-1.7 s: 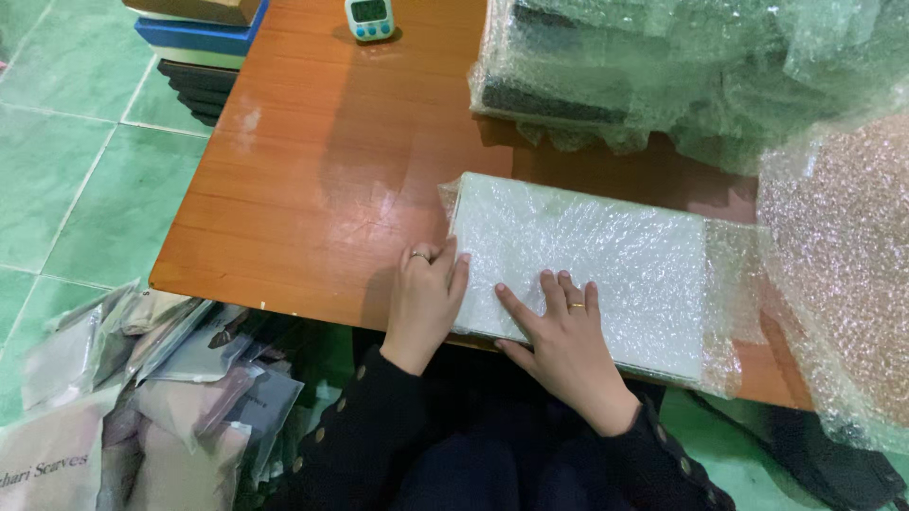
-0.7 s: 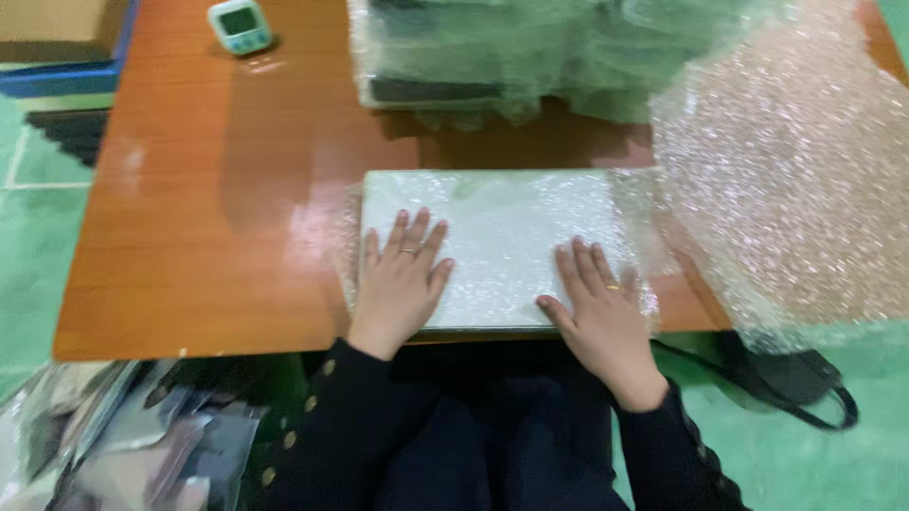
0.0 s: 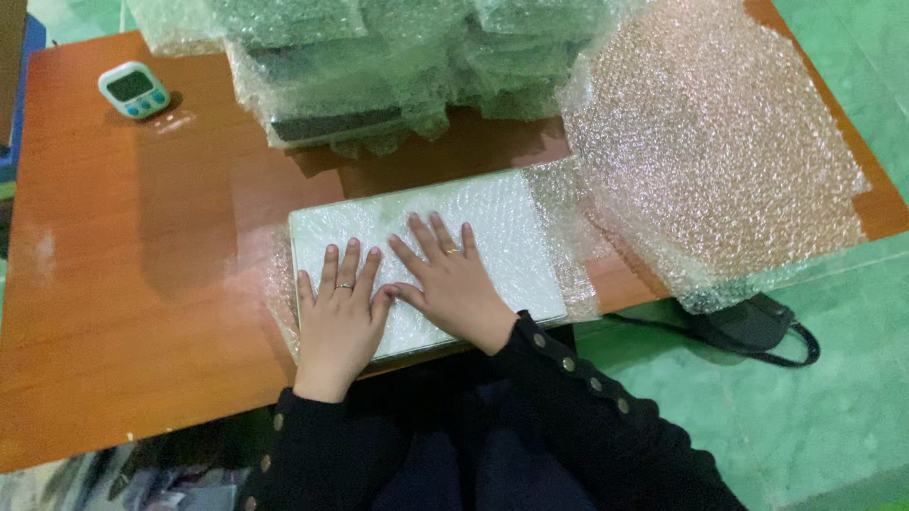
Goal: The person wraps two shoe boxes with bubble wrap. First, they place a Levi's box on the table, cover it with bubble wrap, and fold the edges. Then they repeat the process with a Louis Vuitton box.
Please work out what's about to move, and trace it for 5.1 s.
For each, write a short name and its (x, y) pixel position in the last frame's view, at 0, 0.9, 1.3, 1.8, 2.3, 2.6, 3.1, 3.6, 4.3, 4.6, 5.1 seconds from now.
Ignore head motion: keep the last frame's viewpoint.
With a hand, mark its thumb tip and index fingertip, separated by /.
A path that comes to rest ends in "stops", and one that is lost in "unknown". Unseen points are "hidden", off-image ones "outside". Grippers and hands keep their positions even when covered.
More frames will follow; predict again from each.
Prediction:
white Levi's box in bubble wrap: (423, 267) (424, 268) (422, 266) (427, 270) (424, 265) (424, 265) (414, 272) (419, 271) (428, 184) (416, 238) (418, 256)
left hand: (386, 291)/(372, 250) (388, 290)/(375, 250) (386, 293)/(370, 254) (388, 295)/(370, 256) (382, 292)/(362, 255) (381, 295)/(361, 255) (381, 295)/(361, 258) (301, 290)/(248, 251) (289, 265)/(253, 267) (309, 284)/(271, 276) (270, 345)/(281, 316)
right hand: (392, 292)/(392, 240) (628, 272)/(628, 269) (604, 300)/(582, 310) (595, 231)/(586, 252) (562, 231)/(564, 212) (547, 225)/(546, 206) (483, 277)/(486, 229) (496, 242)/(547, 190) (510, 200)/(577, 144) (500, 256)/(549, 211) (574, 312)/(560, 257)

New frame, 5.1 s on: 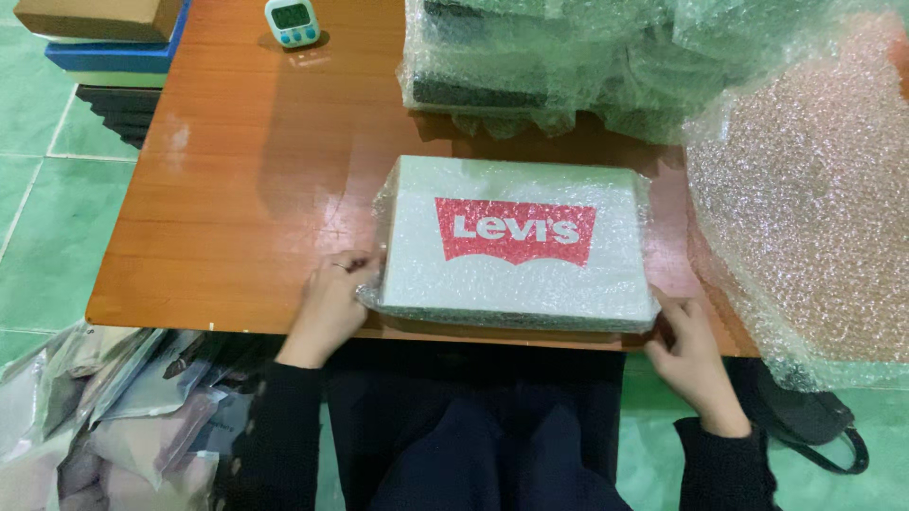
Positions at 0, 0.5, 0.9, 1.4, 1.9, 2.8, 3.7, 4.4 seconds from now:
left hand: (359, 282)/(375, 259) (416, 273)/(386, 245) (447, 264)/(413, 218) (494, 252)/(472, 202) (438, 214)/(398, 181) (389, 189)/(400, 190) (414, 254)/(378, 222) (474, 315)/(482, 307)
right hand: (648, 339)/(649, 282) (615, 290)/(641, 275) (605, 258)/(646, 226) (540, 257)/(561, 211) (631, 214)/(653, 204) (627, 203)/(613, 198) (636, 205)/(680, 194) (584, 199)/(598, 165)

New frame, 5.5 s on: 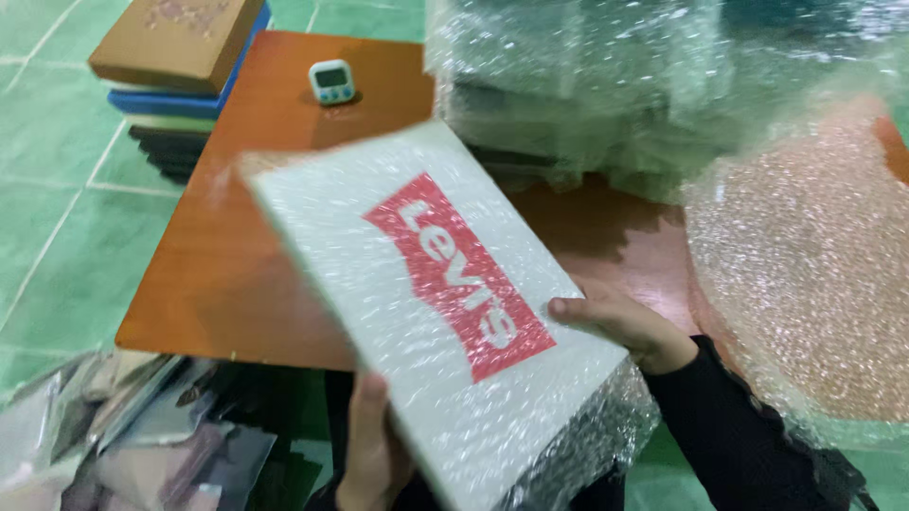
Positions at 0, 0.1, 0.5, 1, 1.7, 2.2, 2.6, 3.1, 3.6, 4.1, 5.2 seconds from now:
white Levi's box in bubble wrap: (447, 295) (439, 273) (646, 63) outside outside outside outside outside hidden hidden hidden
brown Louis Vuitton box: (179, 31) (179, 31) (179, 31) (179, 31) (179, 31) (179, 31) (179, 31) (179, 31) (179, 31) outside (53, 108)
left hand: (367, 374)/(398, 334) (338, 383)/(386, 331) outside outside (719, 39)/(805, 65) (712, 4)/outside (673, 70)/(691, 49) (636, 176)/(643, 125) (252, 147)/(251, 136) (142, 89)/(121, 107) (244, 277)/(238, 259)
right hand: (556, 307)/(536, 286) (578, 300)/(540, 259) (908, 51)/(842, 60) outside outside outside (780, 67)/outside (639, 145)/(646, 98) (311, 190)/(296, 165) (196, 96)/(217, 86) (329, 189)/(326, 192)

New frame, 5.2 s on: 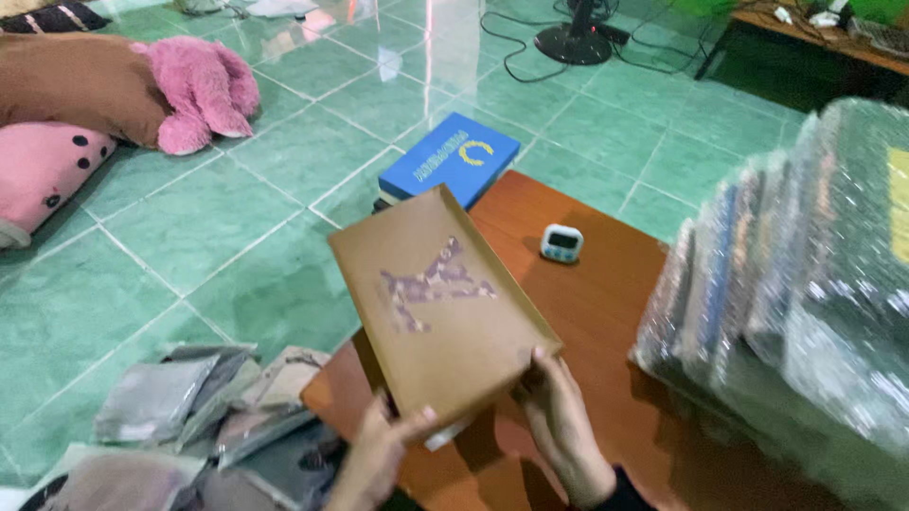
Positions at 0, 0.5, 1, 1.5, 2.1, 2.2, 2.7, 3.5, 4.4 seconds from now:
brown Louis Vuitton box: (440, 301) outside outside outside outside outside outside outside outside
left hand: (430, 413)/(421, 377) outside outside/(511, 501) outside/(509, 504) outside/(522, 494) outside/(524, 492) outside/(520, 494) outside/(612, 504) outside
right hand: (538, 359)/(530, 354) outside outside outside outside outside outside outside outside

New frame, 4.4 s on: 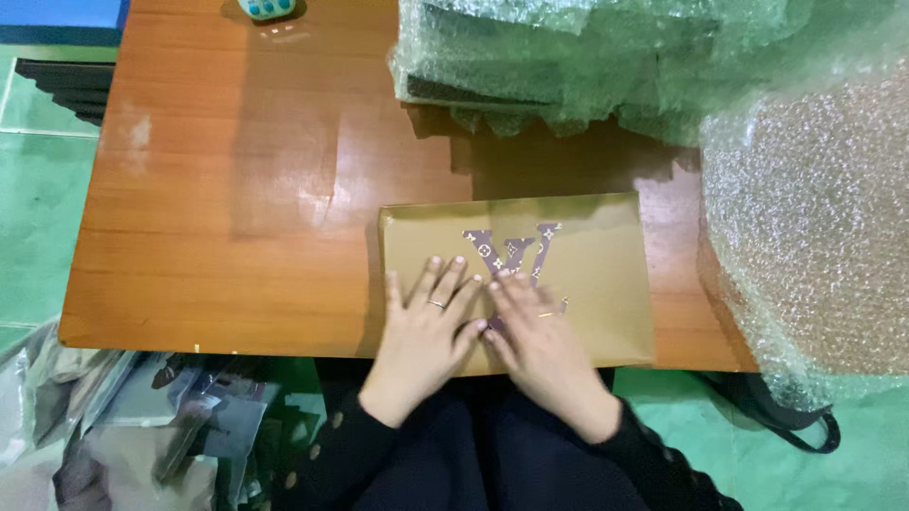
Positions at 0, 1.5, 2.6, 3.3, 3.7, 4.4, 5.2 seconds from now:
brown Louis Vuitton box: (514, 281) (516, 265) (511, 264) (516, 262) (508, 268) (511, 269) (540, 258)
left hand: (481, 321)/(471, 275) (460, 245)/(418, 198) (496, 315)/(499, 271) (500, 253)/(516, 204) (433, 213)/(423, 164) (380, 257)/(347, 236) (361, 251)/(357, 191)
right hand: (492, 334)/(495, 283) (631, 212)/(693, 197) (501, 314)/(512, 265) (485, 242)/(505, 178) (562, 235)/(604, 190) (590, 281)/(636, 238) (651, 295)/(685, 244)

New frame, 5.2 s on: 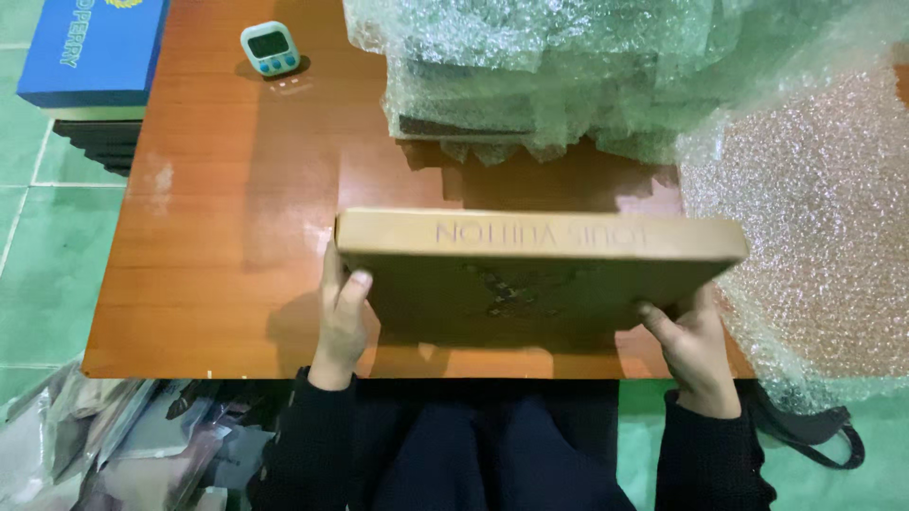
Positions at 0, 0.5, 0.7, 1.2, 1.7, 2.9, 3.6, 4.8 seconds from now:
brown Louis Vuitton box: (528, 275) (536, 291) (536, 286) (538, 298) (551, 294) (527, 278) (522, 277) (553, 254)
left hand: (361, 275)/(359, 223) (368, 269)/(366, 262) (363, 265)/(368, 265) (359, 264)/(371, 263) (560, 271)/(524, 275) (408, 242)/(392, 261) (345, 249)/(364, 235) (392, 262)/(420, 251)
right hand: (640, 306)/(670, 256) (690, 316)/(743, 255) (611, 313)/(598, 281) (588, 301)/(605, 252) (597, 294)/(610, 259) (647, 269)/(672, 205) (708, 263)/(699, 226) (704, 383)/(681, 327)

